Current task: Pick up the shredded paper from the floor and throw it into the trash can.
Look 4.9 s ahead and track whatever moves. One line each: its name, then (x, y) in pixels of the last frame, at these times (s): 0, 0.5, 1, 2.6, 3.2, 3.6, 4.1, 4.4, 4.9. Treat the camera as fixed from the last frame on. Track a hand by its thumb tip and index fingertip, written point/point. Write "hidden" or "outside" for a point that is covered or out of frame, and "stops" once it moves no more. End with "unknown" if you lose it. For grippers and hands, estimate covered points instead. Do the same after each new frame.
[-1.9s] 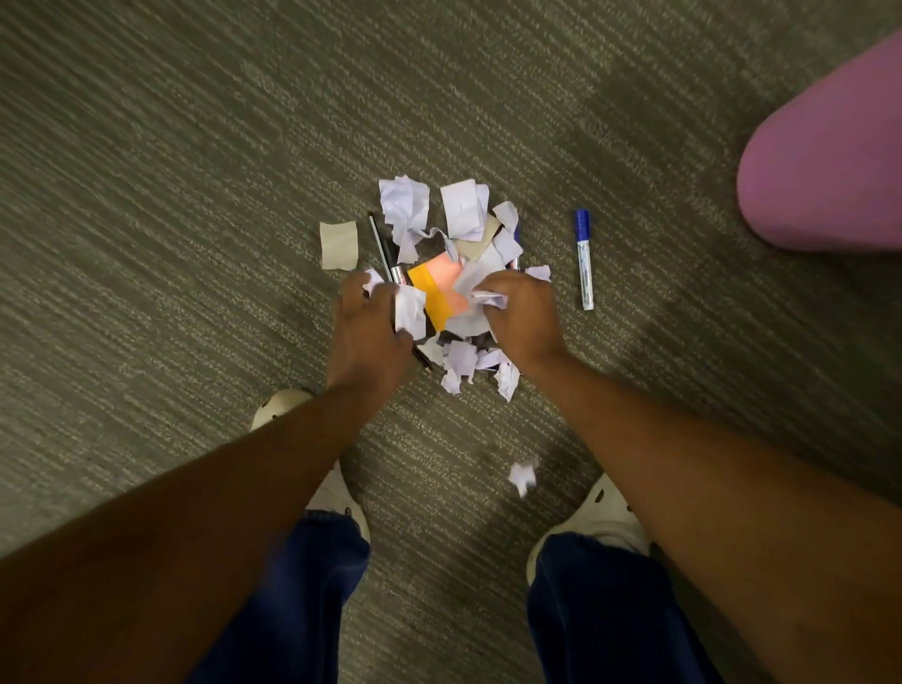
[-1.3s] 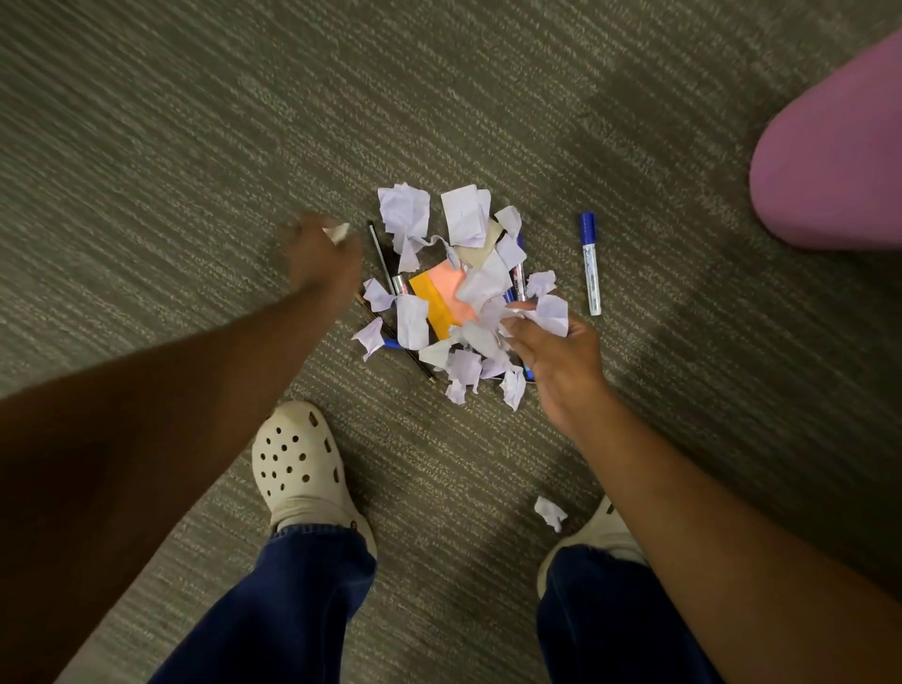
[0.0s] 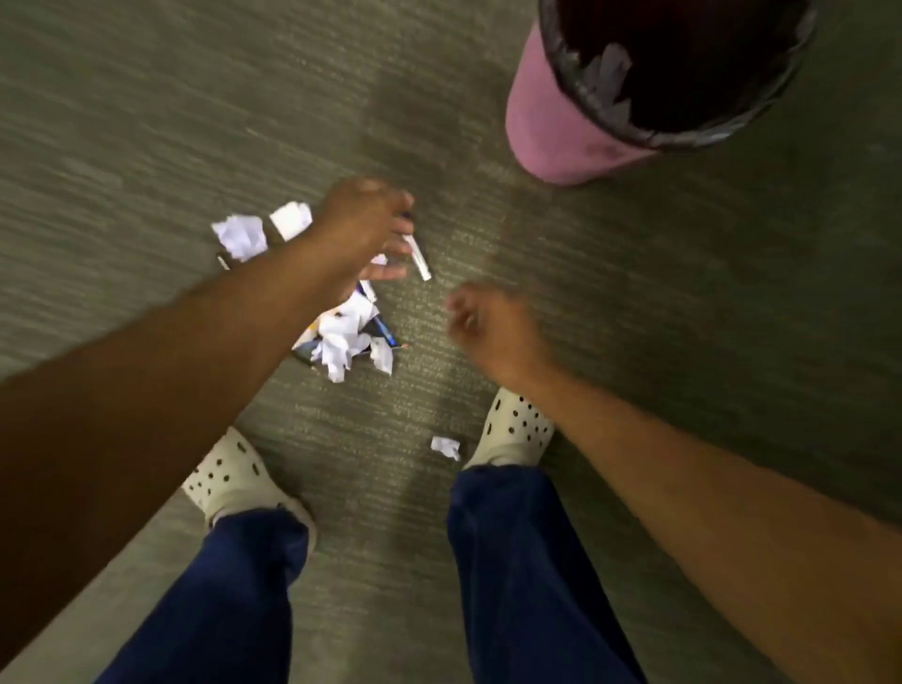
bunch of white paper scraps: (245, 349) (245, 349) (245, 349) (247, 360) (421, 203) (673, 23) hidden hidden hidden
bunch of white paper scraps: (335, 355) (335, 355) (375, 357) (353, 340) (490, 190) (733, 2) hidden hidden hidden
left hand: (407, 201)/(413, 204) (322, 410)/(320, 404) (322, 368)/(341, 344) (234, 362)/(235, 357) (411, 178)/(416, 170) outside (340, 238)/(352, 233) (292, 354)/(292, 350) (296, 352)/(275, 355)
right hand: (457, 321)/(452, 313) (435, 443)/(427, 430) (376, 380)/(366, 335) (350, 337)/(347, 321) (491, 184)/(507, 176) (773, 8)/outside (505, 247)/(504, 240) (391, 370)/(378, 341) (382, 360)/(380, 358)

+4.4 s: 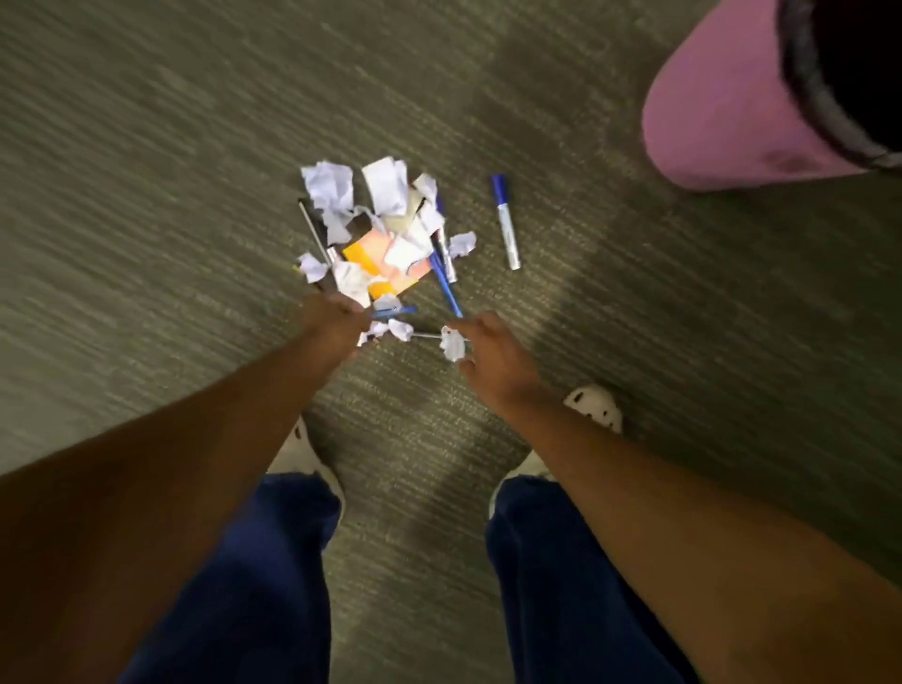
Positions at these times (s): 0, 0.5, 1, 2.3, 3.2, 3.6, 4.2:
bunch of white paper scraps: (352, 282) (352, 282) (352, 282) (413, 276) hidden hidden hidden
bunch of white paper scraps: (452, 343) (449, 344) hidden (545, 209) hidden hidden hidden
left hand: (365, 324)/(368, 320) (362, 319)/(339, 317) (336, 310)/(326, 317) (416, 259)/(424, 263) (507, 137)/(526, 131) (319, 304)/(316, 276) (344, 220)/(349, 195)
right hand: (465, 360)/(455, 326) (453, 347)/(452, 344) (387, 340)/(353, 313) (521, 204)/(535, 204) (706, 201)/(715, 189) (415, 296)/(411, 223) (409, 224)/(366, 190)

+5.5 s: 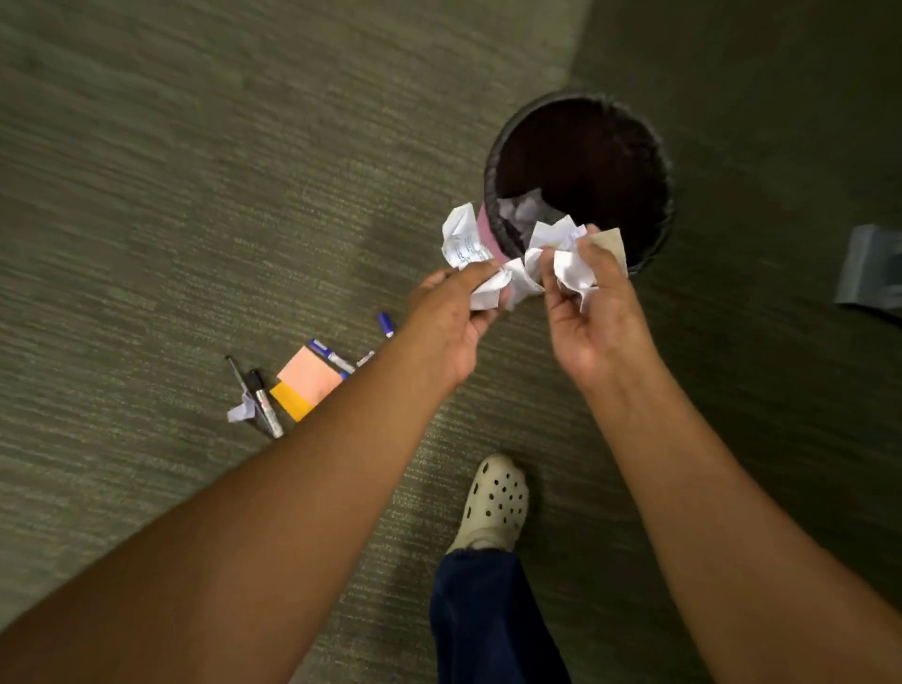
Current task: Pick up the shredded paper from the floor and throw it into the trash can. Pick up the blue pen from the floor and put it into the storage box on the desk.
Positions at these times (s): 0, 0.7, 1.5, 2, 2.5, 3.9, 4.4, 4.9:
blue pen with clear barrel: (286, 488) (286, 488) (286, 488) (286, 488) (286, 488) (294, 459) (282, 445) (157, 496)
blue pen: (354, 408) (354, 408) (354, 408) (354, 408) (354, 408) (345, 401) (323, 407) (313, 593)
small white paper scrap: (242, 409) (246, 405) (249, 401) (339, 366) (618, 158) hidden hidden hidden
small white paper scrap: (366, 365) (366, 365) (367, 373) (354, 363) (635, 158) hidden hidden hidden
left hand: (502, 270)/(493, 267) (346, 325)/(352, 324) (250, 403)/(245, 400) (343, 375)/(344, 373) (399, 408)/(407, 402) (296, 465)/(295, 457) (283, 421)/(292, 431) (257, 373)/(275, 333)
right hand: (569, 242)/(566, 239) (510, 330)/(505, 322) (382, 372)/(380, 373) (349, 371)/(346, 363) (633, 168)/(625, 146) (349, 415)/(364, 412) (329, 427)/(333, 410) (301, 586)/(410, 189)

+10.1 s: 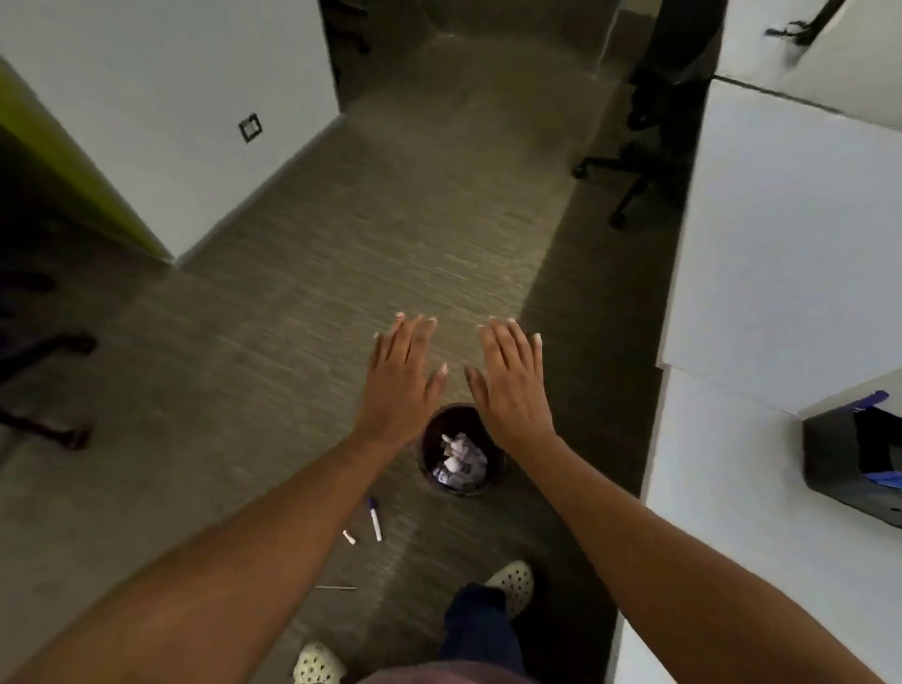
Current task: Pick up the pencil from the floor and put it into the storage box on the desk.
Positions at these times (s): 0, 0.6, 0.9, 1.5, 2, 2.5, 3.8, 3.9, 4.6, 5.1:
short silver pencil: (335, 587) (335, 587) (335, 587) (335, 587) (335, 587) (325, 589) (328, 499) (338, 482) (669, 442) (858, 451)
long silver and black pencil: hidden (284, 541) (284, 541) (284, 541) (284, 541) (284, 541) (303, 482) (318, 472) (636, 426) (754, 422)
black pencil with gold end: hidden (277, 575) (277, 575) (277, 575) (277, 575) (248, 547) (268, 477) (283, 453) (673, 397) (832, 381)
left hand: (443, 366)/(428, 321) (182, 455)/(145, 412) (205, 481)/(171, 447) (269, 543)/(252, 522) (292, 572)/(289, 582) (261, 562)/(253, 555) (298, 497)/(302, 512) (320, 473)/(322, 484) (650, 434)/(653, 433) (771, 425)/(761, 434)
right hand: (473, 364)/(485, 329) (221, 425)/(240, 380) (260, 449)/(275, 412) (302, 537)/(307, 511) (333, 579)/(339, 579) (329, 584)/(329, 581) (307, 510)/(334, 464) (321, 485)/(351, 439) (686, 427)/(734, 402) outside

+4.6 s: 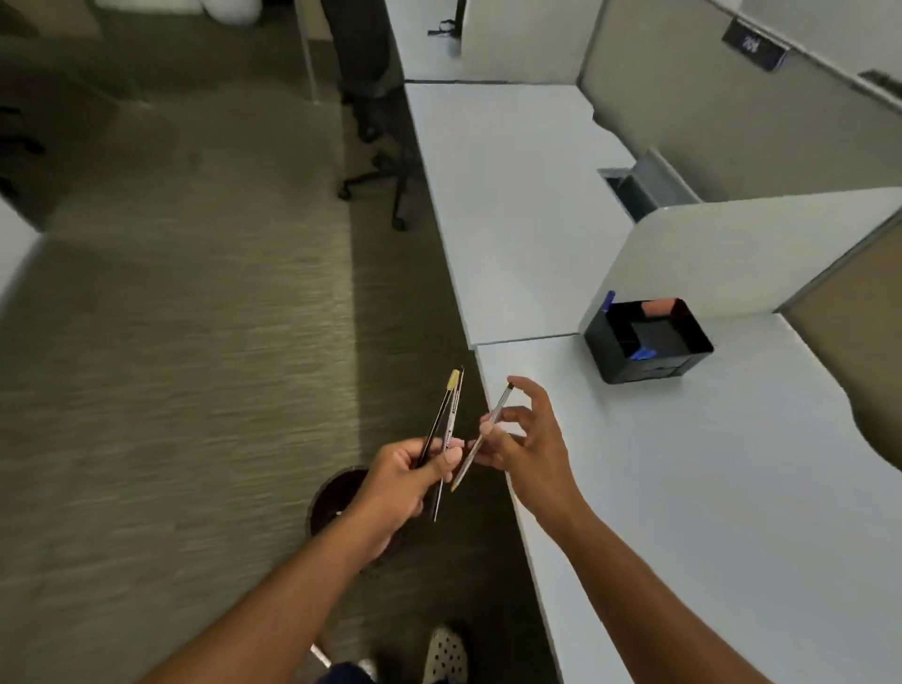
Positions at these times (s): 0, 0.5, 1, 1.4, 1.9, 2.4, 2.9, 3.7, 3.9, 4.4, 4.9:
short silver pencil: (482, 437) (609, 356) (655, 307) (631, 339) stops
long silver and black pencil: (448, 443) (532, 381) (555, 365) (554, 365) (599, 369) (668, 299) (642, 318) hidden hidden hidden hidden
black pencil with gold end: (435, 426) (538, 348) (569, 332) (569, 335) (612, 345) (590, 344) (578, 340) (687, 279) (667, 293) (631, 322) (633, 318)
left hand: (457, 448)/(463, 441) (539, 381)/(542, 388) (566, 360)/(565, 365) (567, 363)/(565, 364) (609, 377)/(607, 381) (575, 360)/(583, 380) (559, 358)/(573, 375) (591, 346)/(584, 336) (583, 347)/(575, 338) (556, 346)/(550, 342) (442, 388)/(430, 372)
right hand: (484, 421)/(506, 379) (648, 343)/(661, 335) (671, 304)/(665, 300) (633, 334)/(634, 334) (615, 342)/(618, 318) (678, 291)/(688, 291) (624, 321)/(638, 314) (709, 273)/(713, 256) (680, 287)/(677, 274) (634, 316)/(623, 317) (476, 379)/(473, 359)

